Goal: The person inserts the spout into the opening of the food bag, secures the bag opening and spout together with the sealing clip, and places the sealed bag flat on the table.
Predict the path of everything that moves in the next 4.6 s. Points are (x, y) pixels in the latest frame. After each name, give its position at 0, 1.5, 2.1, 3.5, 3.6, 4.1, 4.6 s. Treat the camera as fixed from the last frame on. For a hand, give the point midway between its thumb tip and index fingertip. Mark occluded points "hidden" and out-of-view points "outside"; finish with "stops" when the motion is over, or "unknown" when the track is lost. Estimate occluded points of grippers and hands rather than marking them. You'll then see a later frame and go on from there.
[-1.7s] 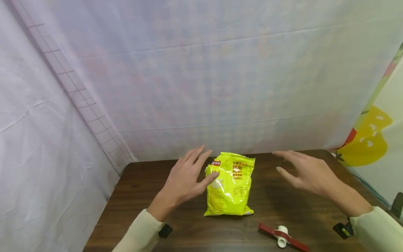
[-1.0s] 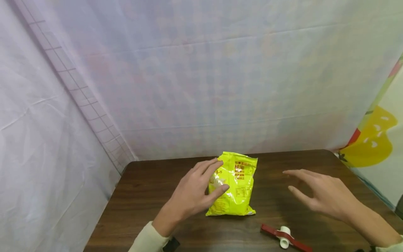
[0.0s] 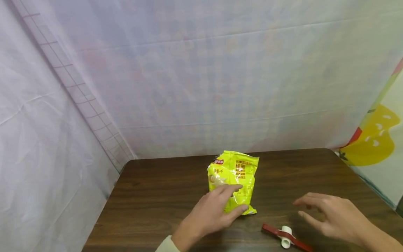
red sealing clip: (286, 237) (286, 237) (287, 236) (286, 233) (285, 232) (281, 231) (272, 229)
white plastic spout: (286, 237) (286, 237) (286, 236) (285, 226) (284, 225) (280, 225) (271, 224)
left hand: (249, 194) (264, 220) (269, 224) (267, 225) (266, 225) (261, 222) (254, 221)
right hand: (298, 208) (308, 243) (310, 247) (309, 232) (310, 232) (306, 231) (297, 230)

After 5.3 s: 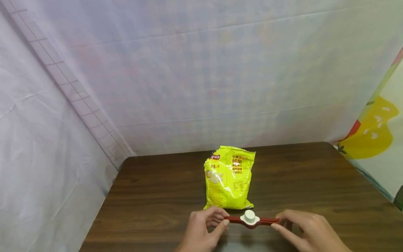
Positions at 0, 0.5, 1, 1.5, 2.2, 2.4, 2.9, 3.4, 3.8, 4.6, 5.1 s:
red sealing clip: (251, 223) (245, 222) (241, 220) (241, 220) (242, 220) (242, 220) (243, 224) (245, 226) (245, 230) (248, 237) (248, 240)
white plastic spout: (249, 217) (244, 215) (240, 214) (240, 214) (241, 214) (242, 214) (240, 218) (238, 219) (237, 225) (239, 235) (239, 235)
left hand: (235, 216) (229, 214) (225, 215) (226, 215) (228, 215) (229, 212) (248, 215) (247, 217) (246, 222) (248, 232) (248, 234)
right hand: (277, 224) (270, 222) (267, 216) (268, 217) (269, 219) (270, 221) (268, 225) (267, 229) (263, 234) (262, 241) (261, 244)

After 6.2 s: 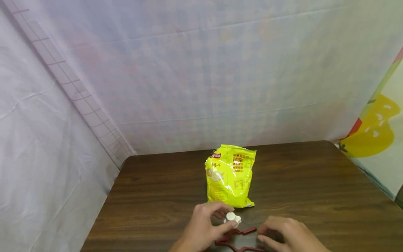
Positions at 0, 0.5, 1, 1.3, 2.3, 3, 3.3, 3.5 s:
white plastic spout: (232, 218) (224, 206) (215, 192) (209, 185) (202, 172) (199, 163) (199, 160) (199, 158)
left hand: (240, 214) (229, 200) (219, 186) (214, 179) (206, 166) (203, 158) (202, 154) (202, 152)
right hand: (262, 235) (265, 202) (263, 180) (260, 172) (246, 153) (236, 148) (234, 147) (233, 146)

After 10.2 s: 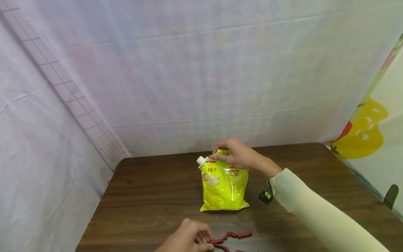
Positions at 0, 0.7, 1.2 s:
red sealing clip: (230, 241) (227, 242) (223, 234)
left hand: (219, 241) (216, 237) (211, 227)

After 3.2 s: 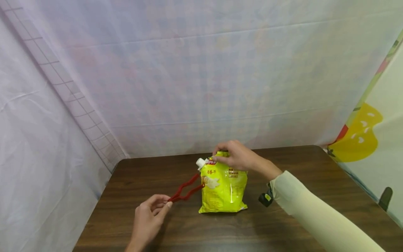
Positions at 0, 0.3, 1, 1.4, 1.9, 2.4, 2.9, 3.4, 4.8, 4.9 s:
red sealing clip: (186, 190) (187, 188) (192, 182) (193, 180) (196, 175) (199, 173) (202, 171) (203, 171) (204, 168) (204, 168)
left hand: (178, 199) (178, 197) (184, 191) (186, 189) (190, 185) (192, 182) (194, 180) (195, 180) (199, 177) (200, 177)

